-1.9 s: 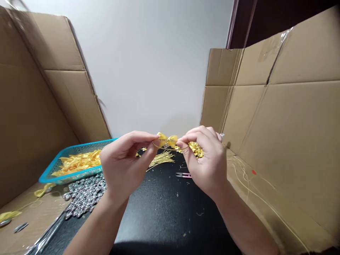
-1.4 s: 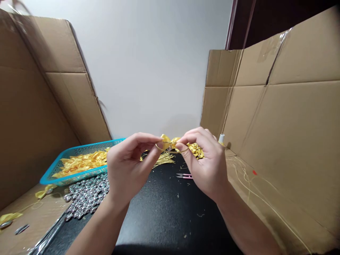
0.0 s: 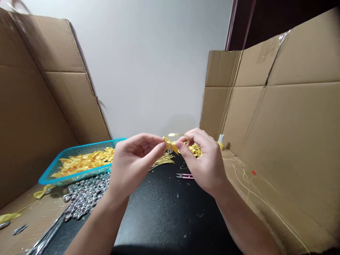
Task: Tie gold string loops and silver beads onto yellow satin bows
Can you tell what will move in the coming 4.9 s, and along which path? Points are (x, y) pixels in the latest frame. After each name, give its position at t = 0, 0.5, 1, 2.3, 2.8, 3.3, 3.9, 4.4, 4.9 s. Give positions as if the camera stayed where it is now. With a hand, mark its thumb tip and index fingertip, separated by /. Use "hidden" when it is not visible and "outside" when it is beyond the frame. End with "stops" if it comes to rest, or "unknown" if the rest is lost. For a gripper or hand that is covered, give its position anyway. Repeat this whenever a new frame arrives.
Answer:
yellow satin bow with gold loop and silver bead: (171, 145) (181, 142) (177, 146) (174, 152) (173, 148) (173, 148) (174, 143) stops
left hand: (166, 145)/(164, 147) (146, 139)/(142, 142) (173, 145)/(173, 154) (174, 152)/(174, 163) (171, 147)/(169, 160) (169, 145)/(161, 160) (173, 144)/(170, 148) (174, 147)/(171, 151) (170, 147)/(165, 155)
right hand: (178, 142)/(179, 149) (184, 140)/(186, 144) (180, 142)/(181, 145) (179, 149)/(178, 153) (179, 152)/(177, 153) (176, 153)/(177, 152) (177, 147)/(180, 145) (183, 141)/(182, 147) (185, 141)/(184, 147)

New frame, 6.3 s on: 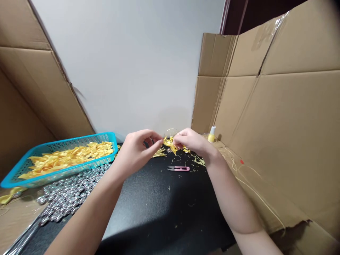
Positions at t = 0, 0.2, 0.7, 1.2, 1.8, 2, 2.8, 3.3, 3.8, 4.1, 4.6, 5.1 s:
yellow satin bow with gold loop and silver bead: hidden hidden hidden (125, 150) (155, 130) (160, 132) (160, 137) (157, 140) (157, 140) (156, 139) (160, 136) (159, 135)
left hand: (162, 142)/(162, 145) (150, 137)/(147, 140) (125, 144)/(124, 142) (127, 153)/(127, 149) (150, 130)/(147, 136) (160, 128)/(157, 135) (160, 143)/(157, 131) (143, 138)/(143, 118) (135, 136)/(131, 122) (150, 142)/(149, 136) (154, 145)/(149, 148) (150, 144)/(146, 150)
right hand: (174, 143)/(180, 149) (177, 139)/(181, 143) (196, 136)/(196, 138) (194, 132)/(194, 134) (168, 134)/(167, 129) (161, 136)/(161, 137) (161, 140)/(161, 124) (168, 136)/(176, 117) (172, 135)/(182, 120) (165, 139)/(164, 138) (169, 138)/(165, 142) (169, 136)/(167, 140)

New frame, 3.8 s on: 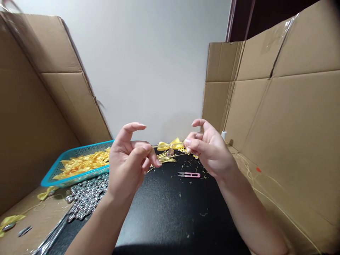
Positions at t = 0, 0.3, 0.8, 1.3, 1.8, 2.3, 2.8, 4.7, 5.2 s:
yellow satin bow with gold loop and silver bead: (171, 146) (170, 145) (172, 142) (172, 141) (169, 140) (171, 141) (171, 144) (197, 139) (182, 141)
left hand: (151, 143)/(148, 130) (164, 148)/(164, 143) (167, 151)/(163, 154) (163, 150)/(161, 156) (159, 147)/(156, 154) (166, 147)/(162, 155) (167, 147)/(166, 139) (139, 163)/(138, 164) (139, 166)/(138, 163)
right hand: (185, 141)/(193, 127) (178, 146)/(177, 144) (181, 144)/(177, 148) (181, 142)/(179, 146) (182, 140)/(181, 143) (178, 143)/(176, 147) (176, 145)/(175, 148) (192, 129)/(194, 128) (176, 133)/(178, 132)

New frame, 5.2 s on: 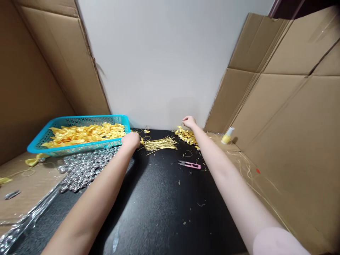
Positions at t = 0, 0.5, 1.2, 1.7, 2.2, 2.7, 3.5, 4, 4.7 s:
yellow satin bow with gold loop and silver bead: hidden (135, 137) (134, 136) (134, 135) (140, 141) (145, 141) (168, 139) (165, 156) (168, 152)
left hand: (137, 148)/(137, 144) (136, 135)/(134, 133) (135, 136)/(139, 137) (128, 136)/(137, 133) (147, 135)/(146, 131) unknown
right hand: (180, 121)/(182, 120) (183, 121)/(183, 121) (191, 125)/(190, 125) (192, 126)/(192, 126) (195, 124)/(194, 125) (193, 126)/(193, 126) (165, 155)/(165, 142) (164, 158)/(169, 152) (159, 171)/(169, 135)

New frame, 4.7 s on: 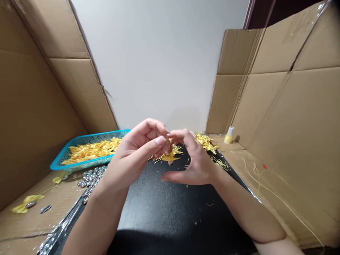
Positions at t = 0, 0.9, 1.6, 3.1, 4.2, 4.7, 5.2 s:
yellow satin bow with gold loop and silver bead: (168, 154) (181, 151) (182, 149) (186, 148) (180, 150) (181, 139) (183, 136)
left hand: (165, 138)/(165, 136) (166, 155)/(176, 153) (169, 156)/(167, 149) (167, 143)/(166, 128) (179, 147)/(182, 151) (178, 139)/(176, 147) (182, 140)/(179, 146)
right hand: (163, 170)/(168, 141) (189, 141)/(188, 145) (192, 139)/(190, 144) (186, 136)/(187, 141) (187, 143)/(180, 144) (198, 122)/(196, 125) (202, 124)/(198, 126)

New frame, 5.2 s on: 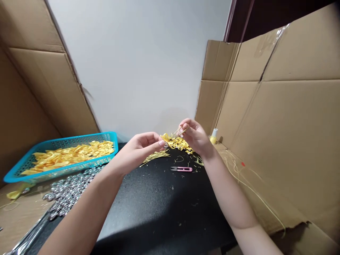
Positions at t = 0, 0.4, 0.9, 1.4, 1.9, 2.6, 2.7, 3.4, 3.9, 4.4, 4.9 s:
yellow satin bow with gold loop and silver bead: (167, 138) (185, 143) (194, 138) hidden hidden hidden hidden hidden hidden hidden hidden
yellow satin bow with gold loop and silver bead: hidden hidden hidden hidden hidden (150, 131) (151, 134) (149, 145) (148, 151) (151, 149) (151, 146)
left hand: (166, 143)/(163, 148) (168, 144)/(165, 150) (145, 141)/(141, 143) (130, 154)/(131, 153) (128, 157)/(133, 153) (150, 135)/(149, 137) (153, 137)/(152, 139) (149, 142)/(148, 141) (144, 145)/(142, 148) (145, 144)/(144, 147) (137, 143)/(150, 137)
right hand: (184, 126)/(182, 128) (187, 120)/(185, 128) (193, 123)/(195, 125) (179, 141)/(179, 142) (178, 136)/(179, 135) (154, 138)/(155, 132) (154, 139)/(154, 130) (159, 149)/(158, 148) (160, 156)/(157, 157) (164, 150)/(165, 152) (162, 156)/(163, 162)

